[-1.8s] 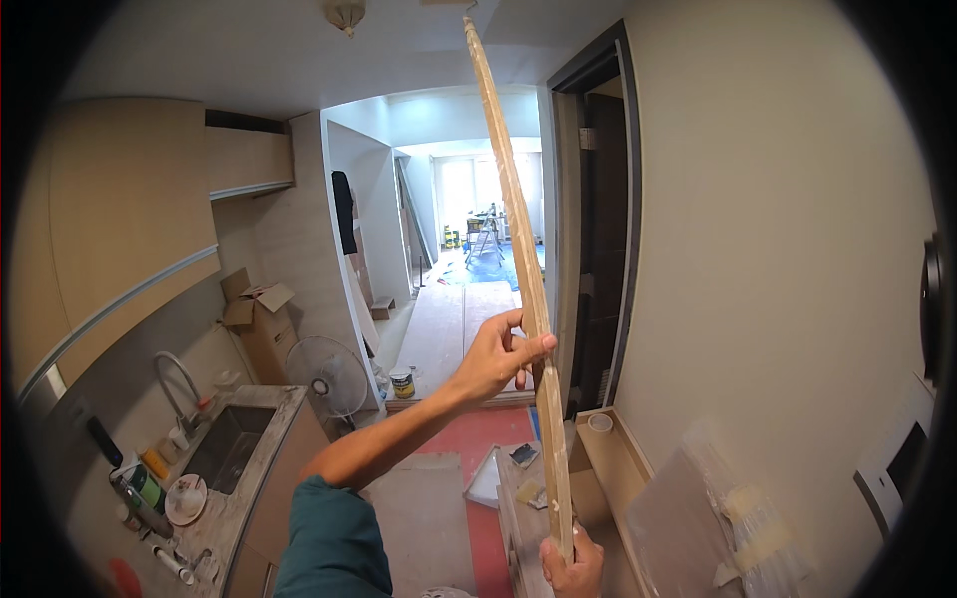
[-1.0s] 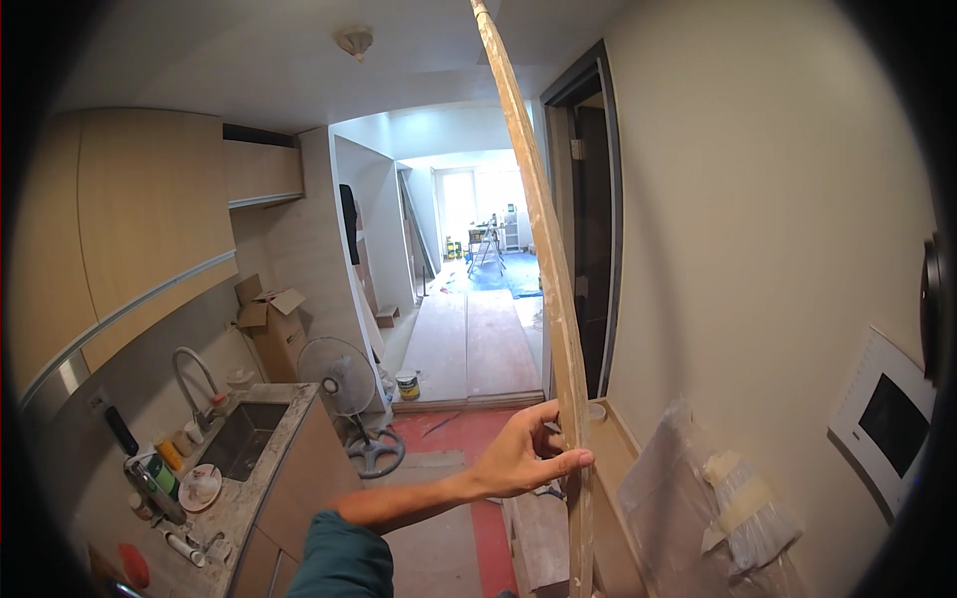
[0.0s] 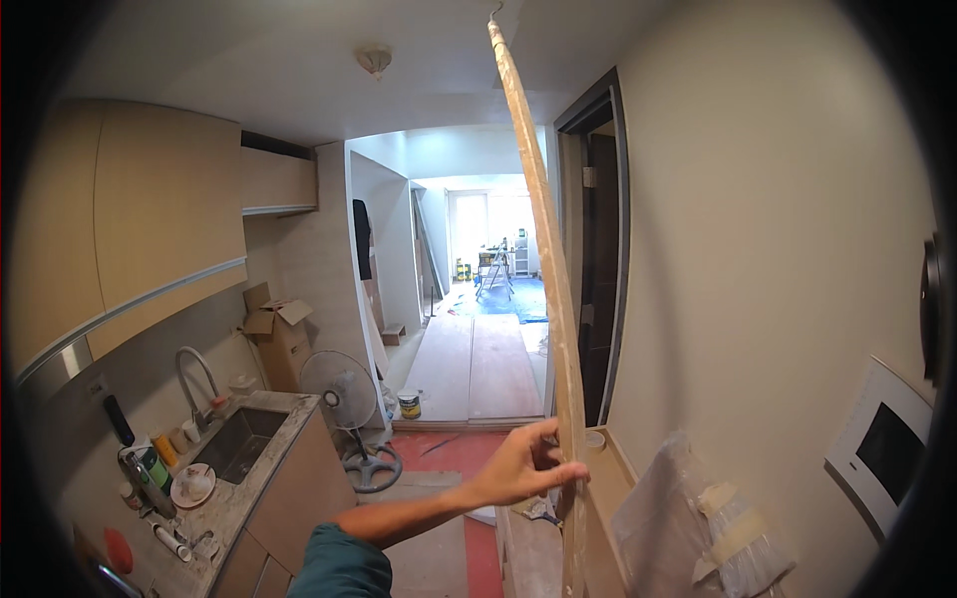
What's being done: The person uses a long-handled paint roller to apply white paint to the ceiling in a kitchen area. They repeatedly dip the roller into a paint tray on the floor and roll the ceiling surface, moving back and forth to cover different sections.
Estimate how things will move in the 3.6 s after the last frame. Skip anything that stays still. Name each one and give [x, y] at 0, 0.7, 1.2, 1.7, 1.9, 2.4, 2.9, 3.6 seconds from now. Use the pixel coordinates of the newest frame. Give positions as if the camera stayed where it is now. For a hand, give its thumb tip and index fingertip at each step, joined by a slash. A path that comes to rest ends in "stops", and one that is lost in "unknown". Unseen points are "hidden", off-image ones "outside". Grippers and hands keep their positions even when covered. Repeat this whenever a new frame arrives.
paint roller on long wooden pole: [559, 306] [598, 291] [560, 244] [537, 224] [532, 222] [578, 260] [635, 286] [625, 287]
left hand: [580, 468]/[584, 437] [632, 420]/[623, 407] [579, 290]/[574, 300] [552, 238]/[547, 251] [549, 235]/[544, 248] [606, 321]/[599, 320] [671, 411]/[666, 394] [659, 392]/[654, 380]
right hand: outside [601, 596]/[607, 592] [582, 466]/[583, 466] [559, 363]/[564, 350] [558, 354]/[562, 341] [602, 483]/[603, 480] [620, 585]/[617, 581] [624, 572]/[622, 573]

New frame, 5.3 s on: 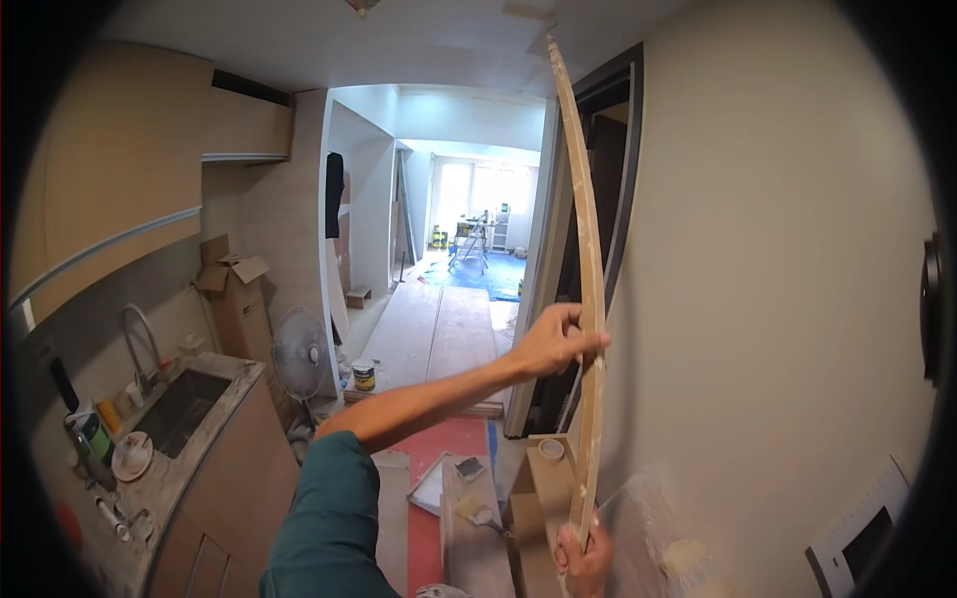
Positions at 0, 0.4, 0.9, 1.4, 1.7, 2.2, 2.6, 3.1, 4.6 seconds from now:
paint roller on long wooden pole: [589, 254] [647, 309] [687, 321] [615, 291] [527, 340] [392, 473] [394, 498] [395, 520] [383, 494]
left hand: [610, 333]/[594, 339] [662, 476]/[657, 460] [682, 535]/[687, 501] [634, 407]/[622, 409] [534, 408]/[535, 416] [424, 527]/[419, 529] [420, 549]/[418, 551] [408, 566]/[408, 569] [374, 544]/[375, 549]
right hand: [565, 526]/[568, 513] outside outside [576, 595]/[586, 586] outside outside outside outside [289, 535]/[309, 533]

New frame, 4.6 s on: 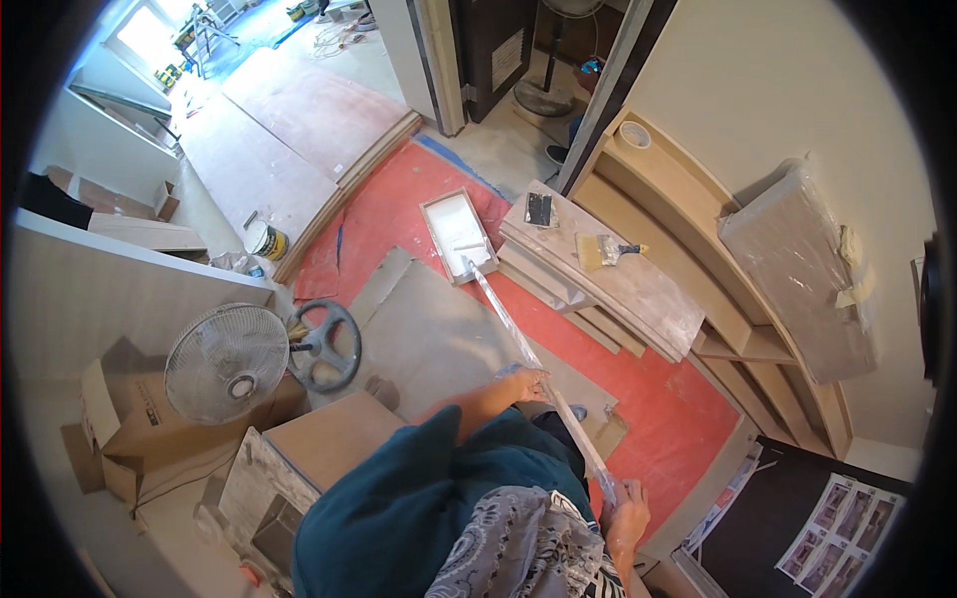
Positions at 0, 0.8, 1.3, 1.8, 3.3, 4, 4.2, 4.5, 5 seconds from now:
left hand: [547, 375]/[545, 375] [545, 382]/[539, 385] [537, 364]/[527, 365] [541, 361]/[531, 363] [529, 356]/[523, 356] [537, 364]/[536, 368] [550, 386]/[549, 390] [548, 382]/[548, 389] [538, 379]/[537, 383]
right hand: [610, 501]/[613, 478] [594, 510]/[593, 487] [589, 490]/[585, 468] [598, 488]/[594, 463] [585, 481]/[580, 456] [583, 483]/[585, 464] [598, 501]/[596, 484] [598, 502]/[599, 485] [584, 497]/[588, 478]

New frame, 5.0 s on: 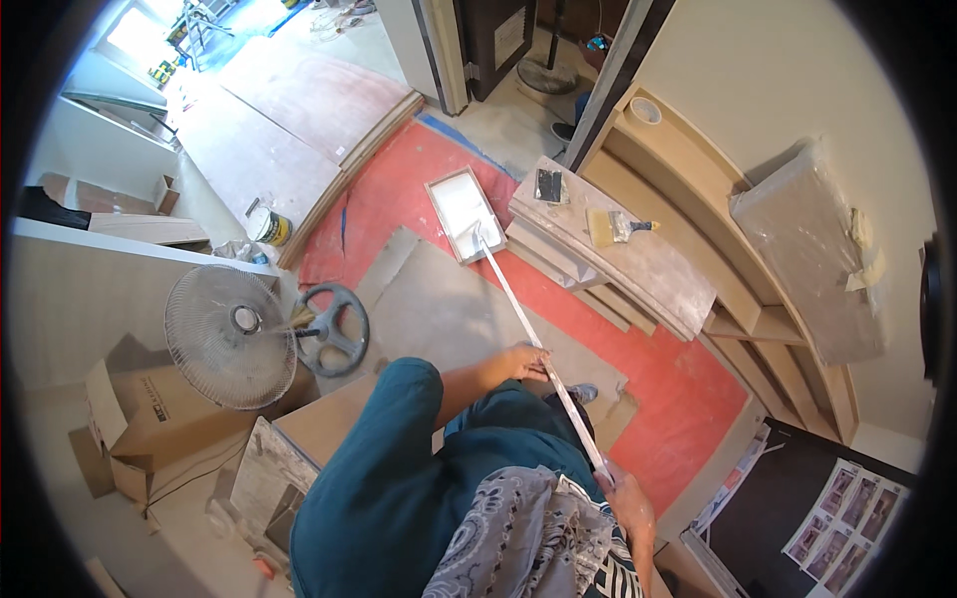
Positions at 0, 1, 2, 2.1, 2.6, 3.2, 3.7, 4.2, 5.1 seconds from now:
paint roller on long wooden pole: [523, 318] [523, 313] [525, 322] [533, 333] [537, 335] [531, 330] [522, 304] [534, 326] [529, 314]
left hand: [551, 359]/[550, 363] [543, 337]/[540, 341] [553, 358]/[551, 362] [560, 368]/[558, 372] [572, 381]/[571, 385] [559, 370]/[557, 372] [530, 333]/[534, 335] [554, 366]/[558, 370] [525, 352]/[529, 356]
right hand: [603, 479]/[606, 459] [587, 454]/[587, 438] [601, 474]/[603, 454] [609, 486]/[611, 466] [621, 503]/[621, 484] [605, 486]/[607, 471] [579, 436]/[587, 407] [603, 498]/[609, 470] [588, 452]/[595, 427]

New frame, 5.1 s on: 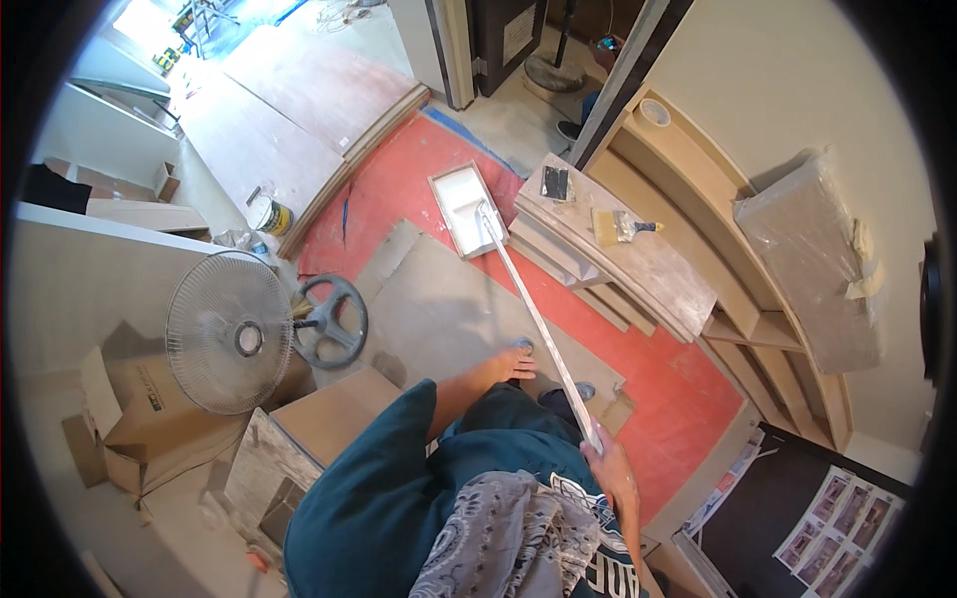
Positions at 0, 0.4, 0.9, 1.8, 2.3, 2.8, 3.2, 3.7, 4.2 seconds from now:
paint roller on long wooden pole: [532, 311] [543, 326] [552, 341] [543, 325] [534, 311] [527, 307] [530, 310] [546, 325] [576, 350]
left hand: [526, 348]/[529, 352] [443, 348]/[445, 351] [463, 338]/[460, 339] [459, 343]/[460, 347] [550, 339]/[548, 349] [537, 337]/[540, 342] [542, 343]/[545, 345] [559, 349]/[560, 351] [578, 335]/[574, 340]
right hand: [588, 450]/[596, 426] [598, 469]/[604, 446] [591, 488]/[602, 458] [586, 469]/[595, 440] [599, 485]/[599, 453] [582, 456]/[585, 431] [593, 466]/[597, 433] [625, 496]/[626, 468] [688, 530]/[696, 508]

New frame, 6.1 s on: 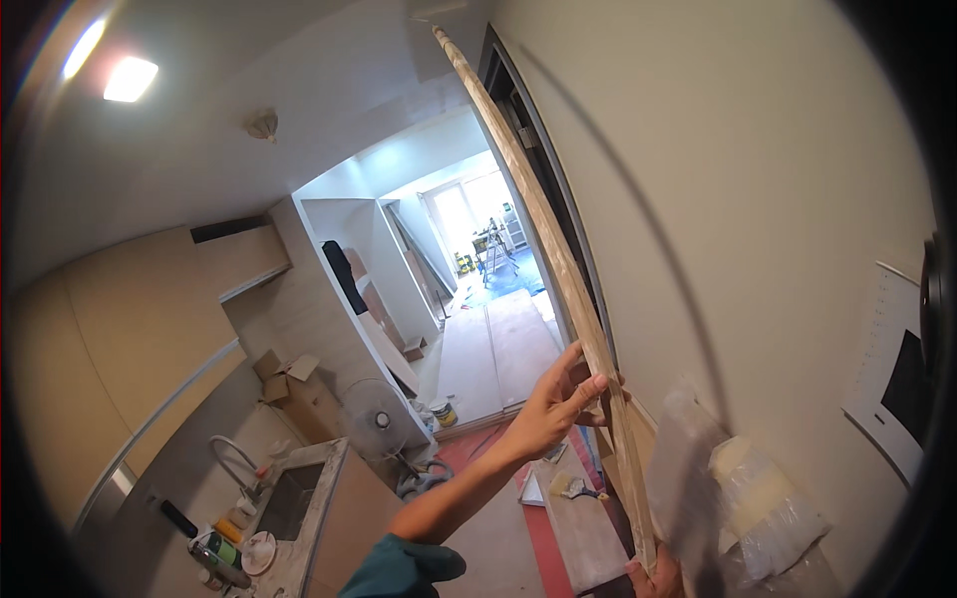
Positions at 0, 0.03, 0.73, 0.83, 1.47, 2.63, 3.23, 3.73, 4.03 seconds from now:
paint roller on long wooden pole: [564, 269] [568, 269] [565, 222] [555, 216] [522, 166] [671, 215] [584, 198] [503, 171] [489, 164]
left hand: [605, 377]/[604, 340] [611, 375]/[608, 338] [605, 282]/[601, 263] [595, 263]/[590, 247] [544, 174]/[545, 177] [771, 406]/[762, 338] [643, 257]/[629, 256] [542, 182]/[540, 192] [517, 166]/[518, 174]
right hand: [629, 569]/[644, 542] [633, 569]/[648, 542] [657, 450]/[665, 438] [647, 419]/[653, 406] [604, 282]/[615, 289] [750, 594]/[773, 577] [721, 476]/[724, 456] [618, 323]/[620, 313] [581, 280]/[584, 281]

